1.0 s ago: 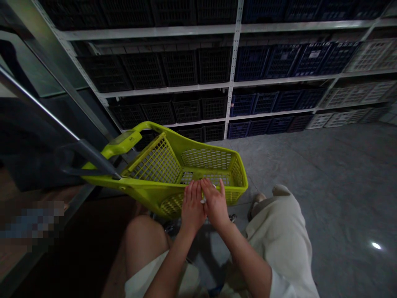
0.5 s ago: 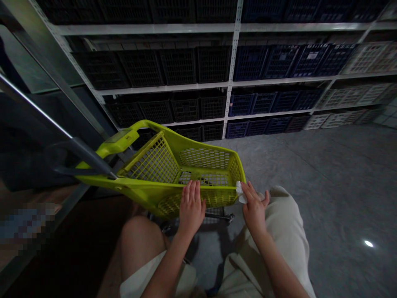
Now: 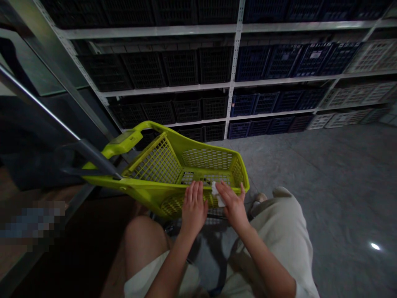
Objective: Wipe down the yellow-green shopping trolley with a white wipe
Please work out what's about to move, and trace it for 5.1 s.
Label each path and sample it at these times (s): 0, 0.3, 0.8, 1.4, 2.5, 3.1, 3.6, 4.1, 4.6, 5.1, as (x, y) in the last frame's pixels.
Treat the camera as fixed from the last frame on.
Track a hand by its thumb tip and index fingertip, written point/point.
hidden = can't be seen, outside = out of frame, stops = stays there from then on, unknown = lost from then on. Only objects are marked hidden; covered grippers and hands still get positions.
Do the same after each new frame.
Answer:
yellow-green shopping trolley: (181, 173) (179, 172) (180, 173) (179, 173) (179, 172) (184, 169) (189, 164) stops
white wipe: (218, 194) (243, 193) (219, 193) (204, 200) (245, 193) (242, 202) (201, 216) (235, 192) (201, 207) (197, 201)
left hand: (204, 199)/(202, 182) (205, 199)/(202, 181) (204, 199)/(202, 182) (205, 200)/(202, 182) (204, 198)/(202, 182) (197, 195)/(196, 176) (189, 212)/(196, 186) (190, 220)/(196, 201) (192, 223)/(192, 202) (193, 221)/(192, 199)
right hand: (229, 203)/(216, 185) (248, 205)/(240, 185) (232, 205)/(218, 186) (214, 204)/(201, 184) (253, 206)/(241, 187) (250, 214)/(240, 196) (214, 223)/(201, 211) (244, 200)/(231, 187) (219, 215)/(203, 203) (210, 221)/(197, 202)

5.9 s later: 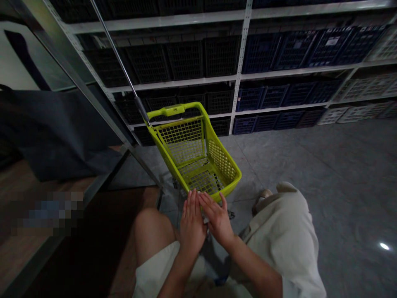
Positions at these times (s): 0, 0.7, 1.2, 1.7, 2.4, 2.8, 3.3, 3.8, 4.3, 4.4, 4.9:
white wipe: (202, 197) (205, 191) (237, 176) (203, 194) (200, 191) (235, 173) (210, 187) (201, 190) (233, 177) (225, 184) (227, 179)
right hand: (212, 215)/(198, 197) (218, 208)/(204, 190) (249, 190)/(236, 173) (220, 210)/(204, 194) (211, 214)/(198, 196) (244, 190)/(233, 173) (227, 202)/(211, 185) (215, 208)/(202, 189) (242, 191)/(230, 174) (233, 196)/(222, 178) (240, 193)/(226, 177)

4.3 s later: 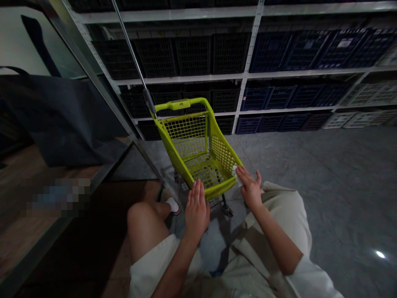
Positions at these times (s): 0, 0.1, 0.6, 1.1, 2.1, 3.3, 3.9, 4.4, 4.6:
white wipe: (236, 173) (228, 179) (230, 175) (203, 184) (234, 174) (204, 187) (205, 186) (234, 172) (205, 186)
right hand: (244, 188)/(233, 170) (235, 192)/(226, 174) (242, 189)/(230, 173) (216, 204)/(203, 186) (244, 188)/(231, 171) (218, 204)/(203, 186) (218, 204)/(205, 186) (241, 189)/(231, 171) (217, 203)/(205, 185)

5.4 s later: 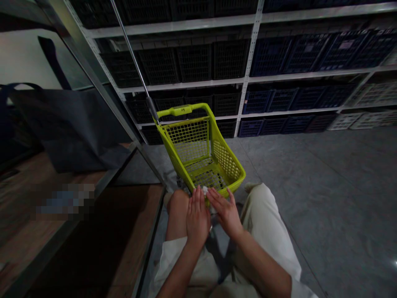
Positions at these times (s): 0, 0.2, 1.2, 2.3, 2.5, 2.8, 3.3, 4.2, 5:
white wipe: (205, 192) (236, 178) (205, 190) (238, 174) (210, 189) (235, 180) (204, 191) (239, 176) (239, 175)
right hand: (222, 209)/(207, 193) (248, 193)/(235, 176) (219, 207)/(208, 190) (246, 191)/(236, 174) (222, 204)/(212, 187) (246, 193)/(232, 177) (220, 208)/(206, 193) (249, 191)/(236, 175) (246, 191)/(236, 175)

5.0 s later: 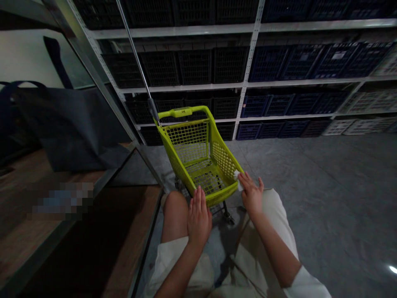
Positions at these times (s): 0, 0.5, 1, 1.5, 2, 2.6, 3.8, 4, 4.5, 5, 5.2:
white wipe: (238, 177) (229, 183) (202, 191) (216, 187) (239, 175) (237, 175) (219, 184) (234, 175) (229, 181) (204, 190) (235, 178)
right hand: (244, 192)/(234, 177) (241, 195)/(228, 179) (216, 210)/(203, 194) (225, 204)/(216, 187) (248, 193)/(237, 177) (247, 192)/(236, 176) (236, 198)/(222, 183) (243, 193)/(233, 177) (242, 195)/(229, 180) (221, 208)/(207, 191) (247, 192)/(234, 177)

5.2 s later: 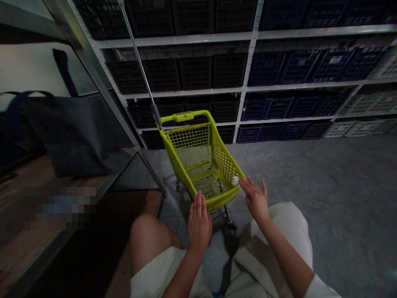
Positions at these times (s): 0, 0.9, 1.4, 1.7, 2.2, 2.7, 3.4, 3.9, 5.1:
white wipe: (236, 182) (216, 190) (236, 181) (202, 194) (208, 193) (235, 180) (224, 186) (237, 180) (233, 184)
right hand: (248, 197)/(235, 181) (227, 205)/(216, 190) (248, 198)/(237, 182) (218, 214)/(205, 198) (222, 209)/(211, 193) (244, 197)/(233, 182) (233, 202)/(223, 186) (248, 194)/(237, 180) (248, 196)/(234, 183)

